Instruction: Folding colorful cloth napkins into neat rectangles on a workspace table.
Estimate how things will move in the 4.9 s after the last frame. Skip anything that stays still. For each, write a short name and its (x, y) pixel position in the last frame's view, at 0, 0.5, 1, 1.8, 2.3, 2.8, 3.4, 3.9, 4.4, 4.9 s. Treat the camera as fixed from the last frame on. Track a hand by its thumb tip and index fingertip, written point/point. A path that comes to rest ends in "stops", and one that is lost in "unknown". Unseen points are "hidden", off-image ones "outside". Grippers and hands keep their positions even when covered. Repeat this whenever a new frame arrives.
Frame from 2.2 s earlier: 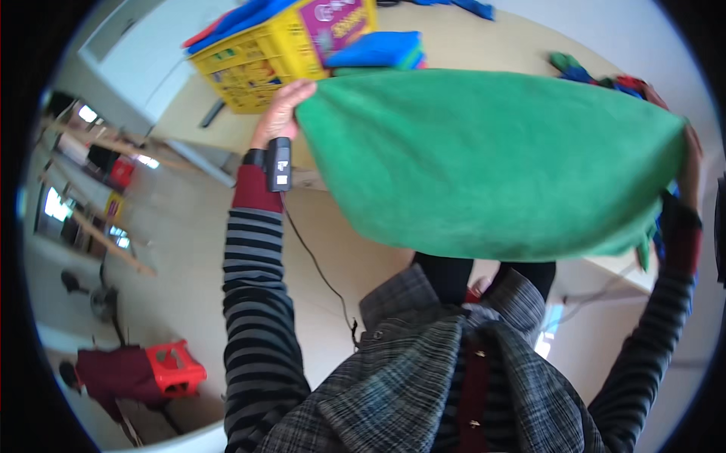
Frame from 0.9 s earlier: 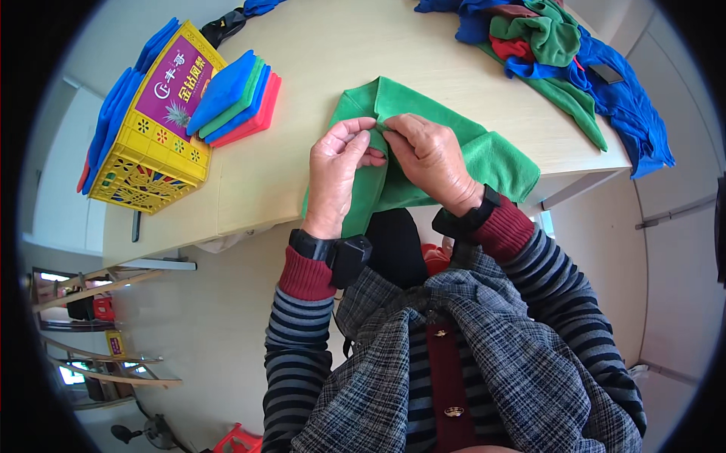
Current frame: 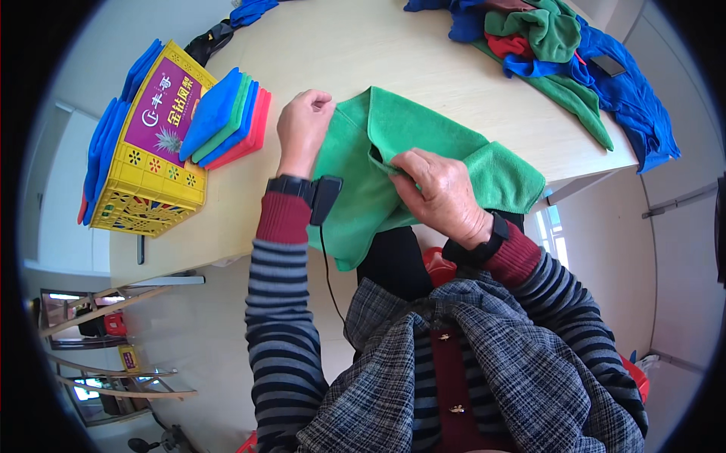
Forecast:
green cloth napkin: (403, 164) (407, 167) (418, 68) (464, 28) (416, 119) (396, 128) (398, 130) (392, 144) (390, 137) (381, 108)
left hand: (334, 104)/(329, 97) (323, 97)/(321, 97) (188, 29)/(193, 36) outside (326, 164)/(332, 143) (333, 203)/(329, 194) (321, 211)/(318, 203) (330, 229)/(324, 222) (319, 223)/(314, 219) (187, 114)/(185, 107)
right hand: (397, 179)/(399, 167) (457, 164)/(455, 153) (621, 21)/(605, 4) unknown

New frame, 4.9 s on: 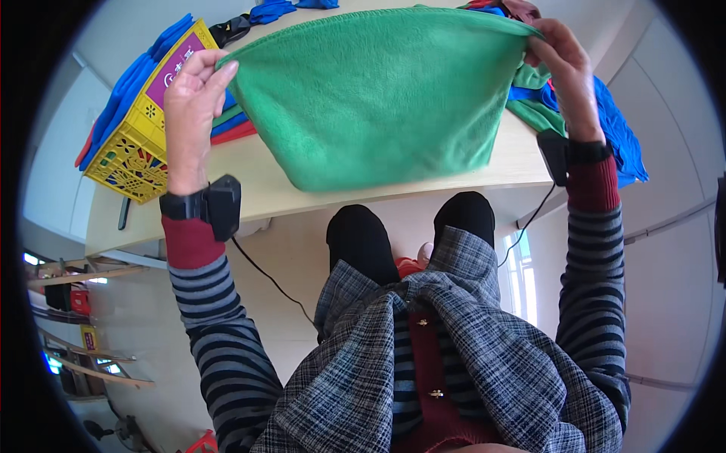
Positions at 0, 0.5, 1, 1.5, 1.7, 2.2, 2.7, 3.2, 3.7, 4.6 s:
green cloth napkin: (380, 100) (382, 34) (386, 127) stops
left hand: (236, 65)/(235, 60) (256, 32)/(256, 26) (302, 192)/(304, 184) (350, 156)/(350, 142) (366, 159)/(359, 134) (333, 163)/(319, 140) (361, 127)/(351, 106) (329, 123)/(314, 108) (366, 104)/(357, 83) (330, 96)/(310, 88)
right hand: (528, 42)/(524, 36) (513, 15)/(510, 9) (480, 164)/(477, 159) (393, 142)/(400, 124) (384, 149)/(397, 124) (444, 140)/(458, 120) (399, 118)/(409, 98) (429, 108)/(441, 92) (382, 100)/(389, 81) unknown

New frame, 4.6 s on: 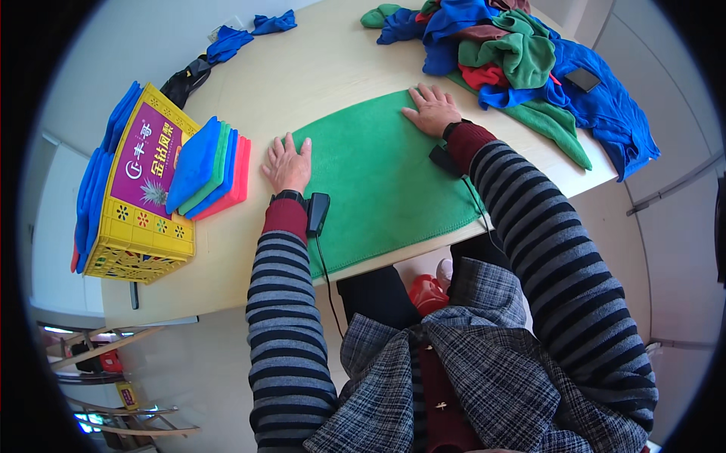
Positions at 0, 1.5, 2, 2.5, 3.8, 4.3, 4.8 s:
green cloth napkin: (377, 181) (377, 181) (377, 181) (377, 181) (373, 191) stops
left hand: (306, 141)/(283, 134) (305, 152)/(287, 139) (345, 212)/(329, 184) (340, 263)/(324, 228) (294, 194)/(289, 185) (297, 231)/(274, 211) (292, 234)/(274, 214)

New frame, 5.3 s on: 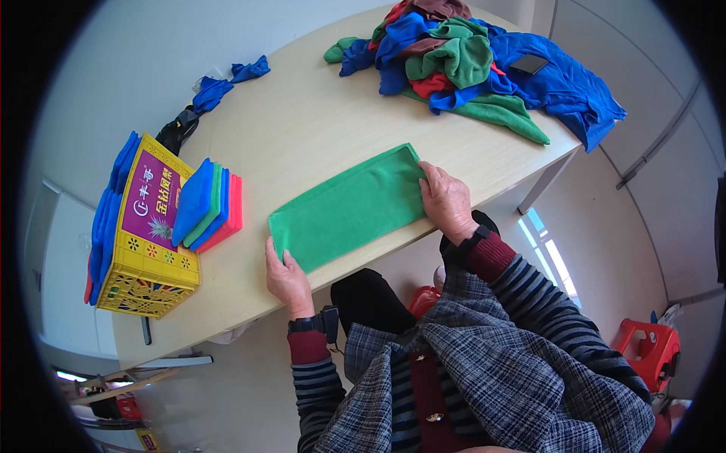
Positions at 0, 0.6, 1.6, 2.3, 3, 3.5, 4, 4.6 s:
left hand: (285, 253)/(269, 238) (285, 254)/(272, 240) (286, 254)/(272, 242) (285, 255)/(273, 243) (285, 255)/(273, 244) (287, 253)/(274, 242) (286, 250)/(266, 239) (277, 221)/(257, 207)
right hand: (423, 181)/(424, 165) (423, 182)/(423, 166) (423, 183)/(423, 167) (423, 183)/(423, 168) (422, 185)/(422, 169) (424, 182)/(424, 165) (424, 179)/(428, 157) (411, 155)/(411, 133)

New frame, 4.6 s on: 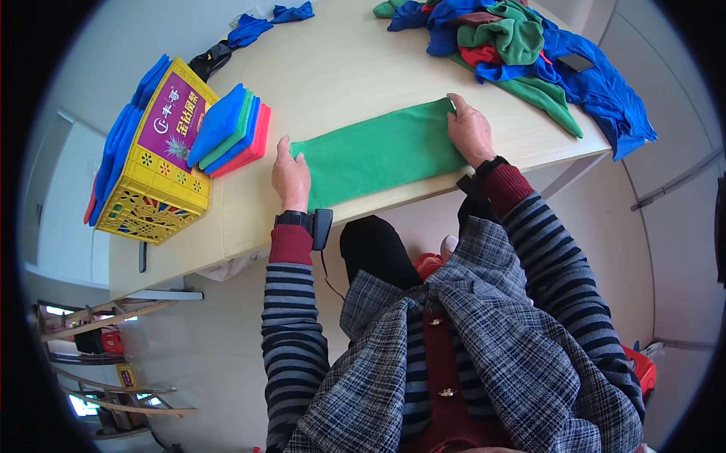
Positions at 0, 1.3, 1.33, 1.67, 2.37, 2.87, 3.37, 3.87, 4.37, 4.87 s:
left hand: (300, 155)/(282, 138) (333, 165)/(317, 145) (332, 165)/(316, 145) (328, 169)/(311, 150) unknown
right hand: (448, 113)/(451, 93) (401, 142)/(410, 116) (402, 141)/(411, 116) (427, 135)/(439, 111) (411, 143)/(421, 116) (435, 134)/(449, 112) (413, 140)/(425, 115) unknown

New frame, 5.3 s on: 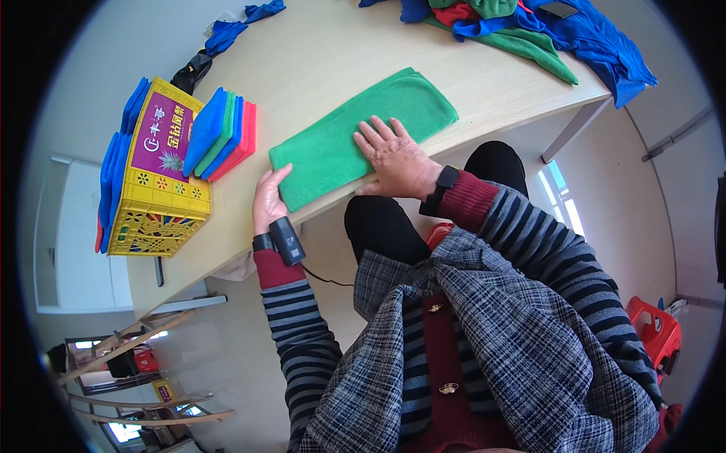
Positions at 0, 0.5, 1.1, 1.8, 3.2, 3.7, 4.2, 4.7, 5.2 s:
green cloth napkin: (361, 138) (375, 118) (389, 112) (382, 119) stops
left hand: (287, 163)/(291, 157) (343, 85)/(343, 86) (386, 84)/(378, 97) (370, 149)/(360, 123) (374, 162)/(368, 136) (370, 157)/(367, 136) (364, 173)/(363, 148) (377, 143)/(362, 119) (375, 152)/(355, 127)
right hand: (359, 188)/(358, 133) (357, 199)/(356, 151) (375, 201)/(367, 162) (375, 197)/(367, 166) (371, 125)/(376, 96) unknown

